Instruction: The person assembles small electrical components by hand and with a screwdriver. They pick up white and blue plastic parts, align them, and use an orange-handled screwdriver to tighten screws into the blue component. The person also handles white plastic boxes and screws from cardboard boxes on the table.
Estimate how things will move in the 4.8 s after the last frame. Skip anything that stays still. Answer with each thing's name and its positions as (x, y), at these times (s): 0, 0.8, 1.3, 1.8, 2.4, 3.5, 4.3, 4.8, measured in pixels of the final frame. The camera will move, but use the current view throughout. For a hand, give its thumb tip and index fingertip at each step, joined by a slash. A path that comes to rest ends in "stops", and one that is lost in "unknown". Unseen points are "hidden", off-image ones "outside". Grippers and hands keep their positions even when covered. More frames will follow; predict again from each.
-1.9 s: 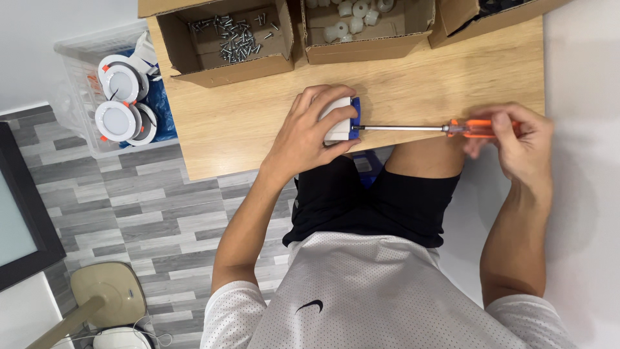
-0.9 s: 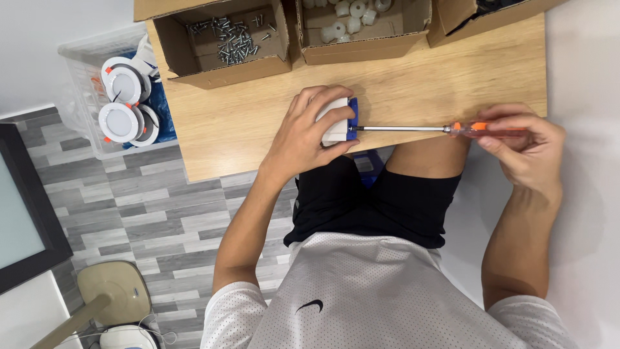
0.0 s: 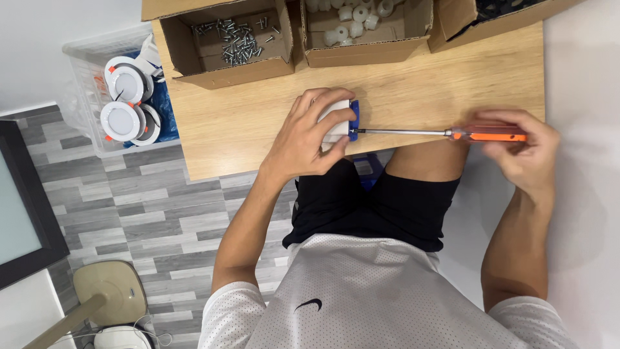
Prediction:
orange-handled screwdriver: (449, 133) (448, 136) (455, 134) (457, 131) (468, 127) (461, 130) (456, 139) (452, 144)
left hand: (349, 137)/(354, 119) (342, 135)/(353, 119) (349, 137)/(355, 115) (348, 121)/(347, 112) (239, 43)/(224, 55) (362, 144)/(349, 106) (364, 148)/(358, 124) (359, 143)/(365, 125)
right hand: (482, 140)/(485, 121) (475, 146)/(486, 130) (483, 150)/(502, 139) (486, 148)/(508, 135) (499, 144)/(520, 131) (510, 132)/(513, 126) (505, 139)/(507, 132) (498, 137)/(483, 141)

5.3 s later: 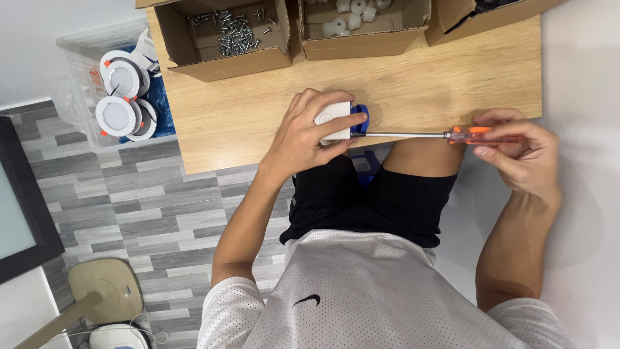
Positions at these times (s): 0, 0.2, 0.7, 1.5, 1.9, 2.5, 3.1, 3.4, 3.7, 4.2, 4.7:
right hand: (480, 149)/(488, 134) (492, 128)/(476, 129) (476, 152)/(490, 141) (476, 141)/(479, 138) (481, 147)/(479, 126) (476, 146)/(485, 128) (472, 151)/(489, 129) (482, 138)/(481, 130) (476, 151)/(490, 133) (476, 146)/(488, 132) (479, 137)/(481, 128)

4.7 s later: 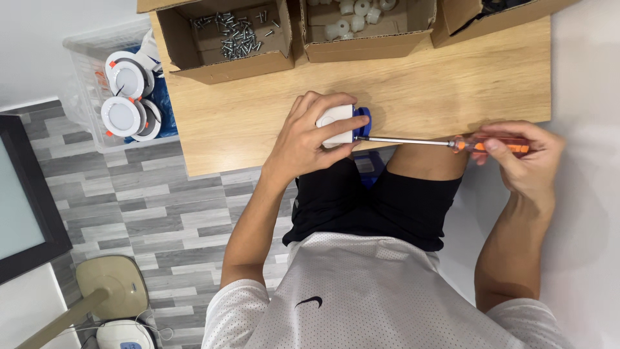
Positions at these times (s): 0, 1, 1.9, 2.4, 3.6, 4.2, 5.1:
orange-handled screwdriver: (450, 143) (449, 142) (453, 144) (461, 145) (471, 153) (469, 151) (457, 140)
left hand: (360, 137)/(366, 120) (353, 135)/(365, 119) (356, 136)/(364, 121) (360, 134)/(362, 121) (361, 144)/(345, 91) (375, 148)/(363, 125) (365, 139)/(362, 126)
right hand: (485, 140)/(487, 131) (492, 143)/(480, 132) (478, 156)/(492, 142) (485, 163)/(503, 153) (504, 174)/(517, 163) (534, 156)/(525, 147) (516, 147)/(509, 134)

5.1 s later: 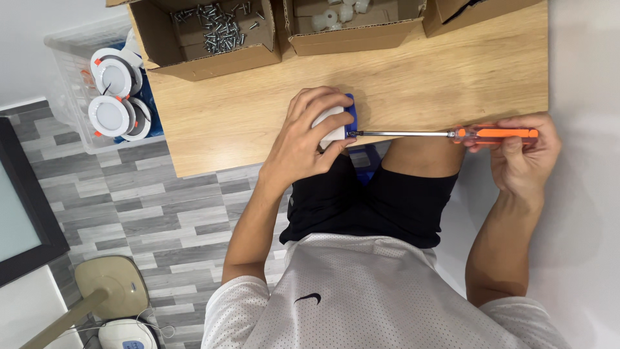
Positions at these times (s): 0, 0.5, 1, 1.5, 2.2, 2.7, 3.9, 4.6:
right hand: (512, 140)/(505, 127) (514, 135)/(505, 124) (500, 118)/(487, 132) (481, 148)/(491, 134) (478, 144)/(484, 132) (483, 129)/(476, 127) (487, 120)/(480, 111) (494, 127)/(497, 117)

